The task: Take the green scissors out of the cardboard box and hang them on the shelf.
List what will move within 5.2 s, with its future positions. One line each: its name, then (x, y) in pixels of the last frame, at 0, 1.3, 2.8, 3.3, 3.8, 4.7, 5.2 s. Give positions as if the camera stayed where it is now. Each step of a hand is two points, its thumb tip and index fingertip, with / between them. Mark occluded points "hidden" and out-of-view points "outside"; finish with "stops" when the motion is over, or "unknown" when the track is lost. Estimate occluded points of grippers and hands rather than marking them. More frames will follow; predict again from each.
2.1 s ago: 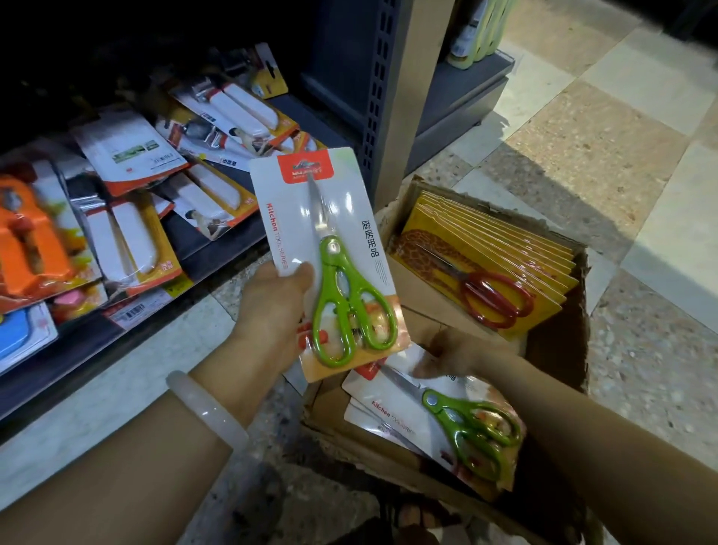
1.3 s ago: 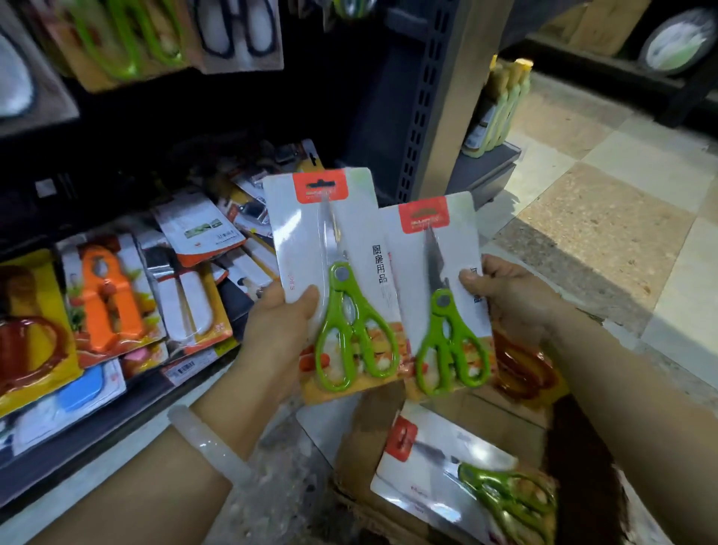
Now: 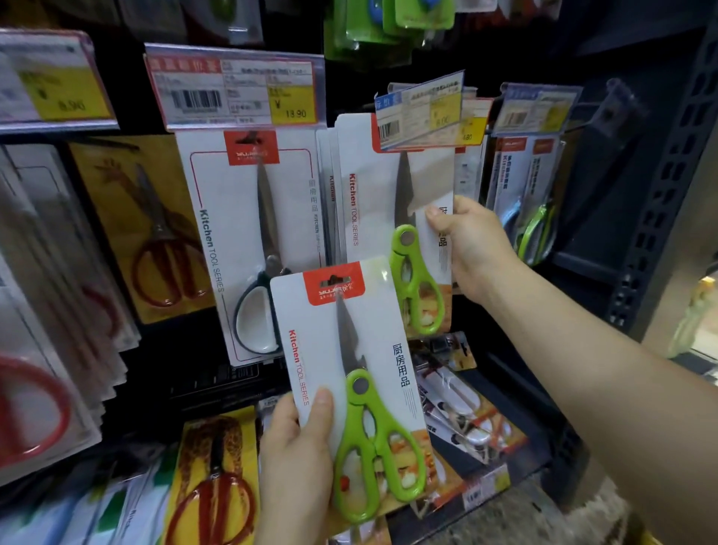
green scissors pack: (355, 391) (408, 226) hidden hidden hidden hidden hidden
left hand: (323, 383)/(332, 376) (365, 222)/(381, 246) outside outside outside outside outside
right hand: (421, 212)/(417, 207) (433, 197)/(430, 191) outside outside outside outside outside

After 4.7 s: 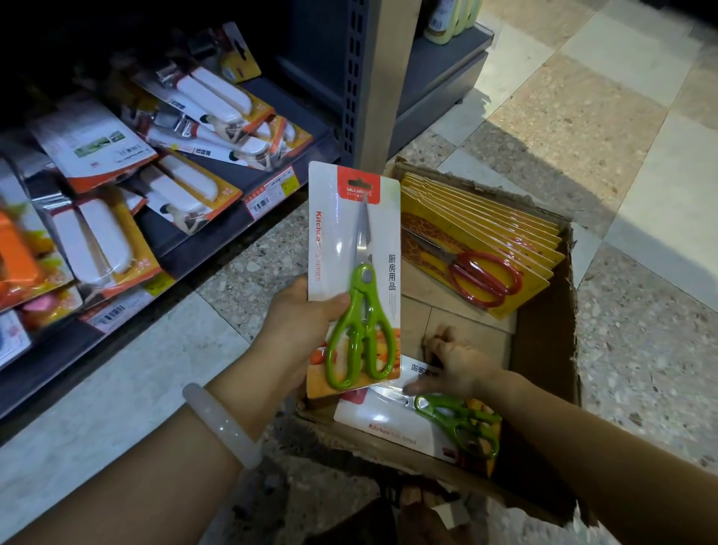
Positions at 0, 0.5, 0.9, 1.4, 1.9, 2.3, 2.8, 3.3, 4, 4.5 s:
green scissors pack: (356, 279) (335, 247) (175, 16) outside outside hidden outside outside hidden hidden
green scissors pack: (418, 411) (447, 352) (358, 118) outside outside hidden outside hidden hidden hidden
left hand: (348, 297)/(344, 276) (326, 269)/(327, 246) (174, 67)/(183, 47) outside outside outside outside outside unknown
right hand: (407, 386)/(425, 353) (447, 331)/(436, 325) (389, 110)/(369, 96) outside outside unknown

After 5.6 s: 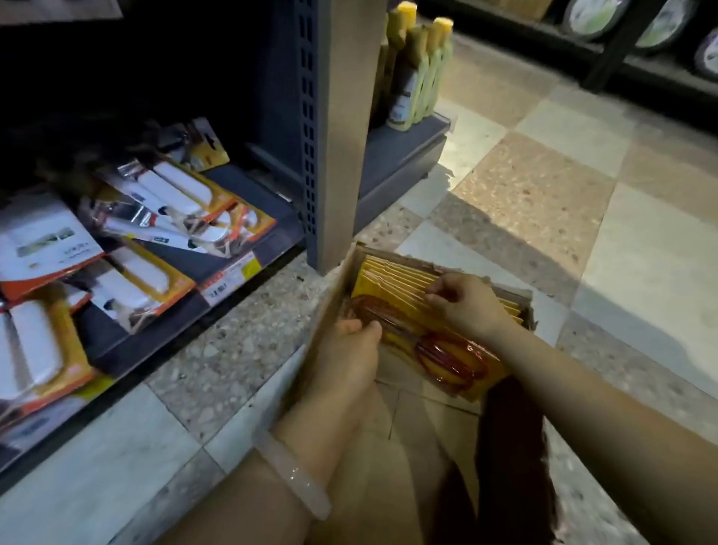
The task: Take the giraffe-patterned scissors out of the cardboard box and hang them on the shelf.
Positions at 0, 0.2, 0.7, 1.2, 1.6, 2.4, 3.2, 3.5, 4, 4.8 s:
giraffe-patterned scissors pack: (421, 335) (416, 340) (431, 327) (340, 313) (314, 328) outside hidden hidden hidden hidden
giraffe-patterned scissors pack: hidden hidden hidden (432, 343) (420, 334) (18, 251) hidden hidden hidden hidden
left hand: (383, 316)/(368, 316) (382, 335)/(380, 335) (382, 344)/(376, 354) (327, 309)/(333, 300) (299, 317)/(309, 308) outside unknown
right hand: (425, 292)/(424, 293) (412, 317)/(424, 311) (442, 291)/(445, 311) (404, 291)/(395, 309) (428, 332)/(436, 312) (71, 241)/(30, 242) unknown

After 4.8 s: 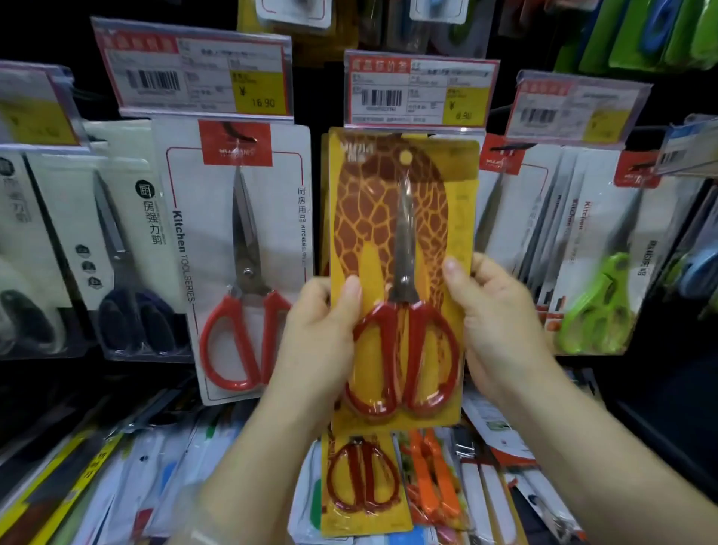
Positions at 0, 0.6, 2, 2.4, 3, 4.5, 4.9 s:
giraffe-patterned scissors pack: (398, 287) (387, 259) hidden hidden hidden (391, 216) (391, 216)
giraffe-patterned scissors pack: hidden hidden outside outside outside (514, 456) (375, 375)
giraffe-patterned scissors pack: hidden hidden hidden hidden outside outside (484, 347)
left hand: (356, 274)/(366, 289) (345, 235)/(349, 253) outside outside outside (480, 431)/(492, 430) (340, 357)/(353, 355)
right hand: (442, 264)/(425, 260) (422, 226)/(414, 235) outside outside outside (705, 489)/(695, 483) (488, 333)/(487, 329)

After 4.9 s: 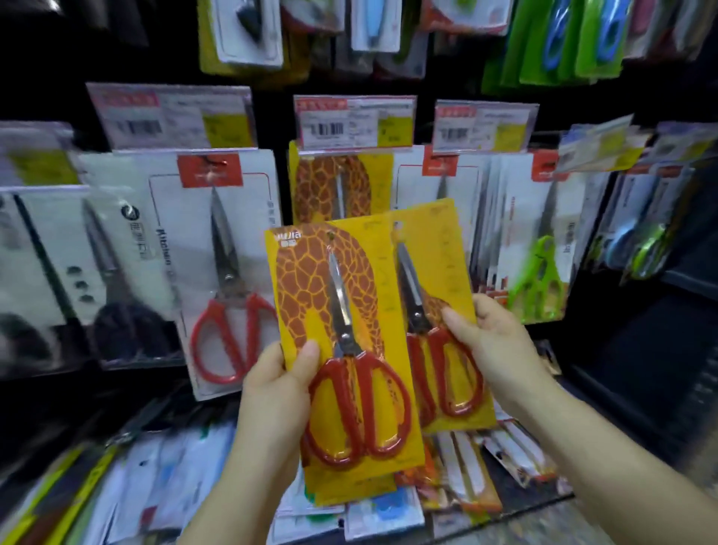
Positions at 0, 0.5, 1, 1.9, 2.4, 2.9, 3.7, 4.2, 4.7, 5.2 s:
giraffe-patterned scissors pack: (346, 354) (293, 351) (290, 354) (348, 297) (350, 265) (348, 247) hidden hidden hidden hidden
giraffe-patterned scissors pack: (429, 320) (362, 254) (352, 262) (342, 161) hidden hidden hidden hidden hidden hidden
left hand: (315, 342)/(327, 339) (268, 340)/(280, 346) (265, 346)/(282, 345) (317, 288)/(322, 295) (316, 245)/(323, 262) (317, 261)/(298, 258) outside outside outside outside
right hand: (438, 311)/(436, 307) (378, 252)/(372, 243) (373, 248)/(364, 247) (384, 268)/(376, 258) (385, 237)/(378, 234) (380, 235)/(397, 229) outside outside outside outside

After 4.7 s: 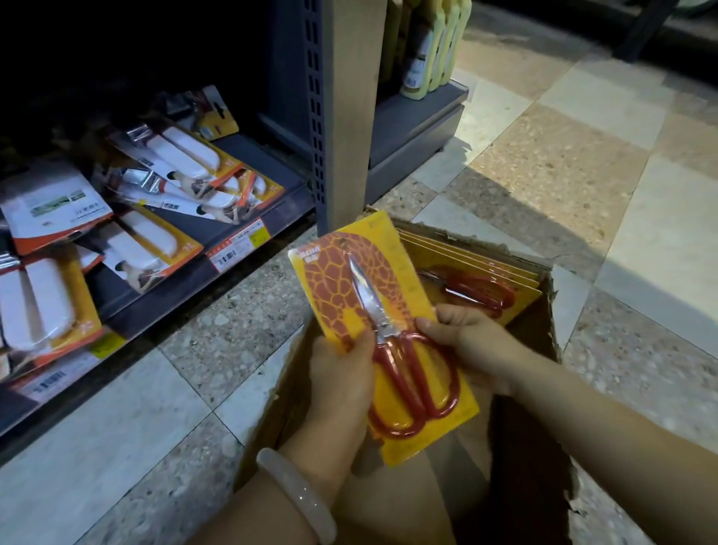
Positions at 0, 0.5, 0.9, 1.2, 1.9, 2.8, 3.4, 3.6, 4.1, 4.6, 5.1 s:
giraffe-patterned scissors pack: (385, 334) (333, 328) (311, 340) (262, 333) outside hidden hidden hidden hidden hidden hidden
giraffe-patterned scissors pack: (462, 287) (440, 285) (448, 274) (426, 230) outside hidden hidden hidden hidden hidden hidden
left hand: (377, 323)/(366, 327) (311, 310)/(311, 304) (287, 318)/(287, 318) (234, 312)/(236, 303) unknown
right hand: (412, 325)/(400, 329) (456, 275)/(467, 257) (459, 273)/(468, 258) (453, 217)/(455, 208) outside unknown

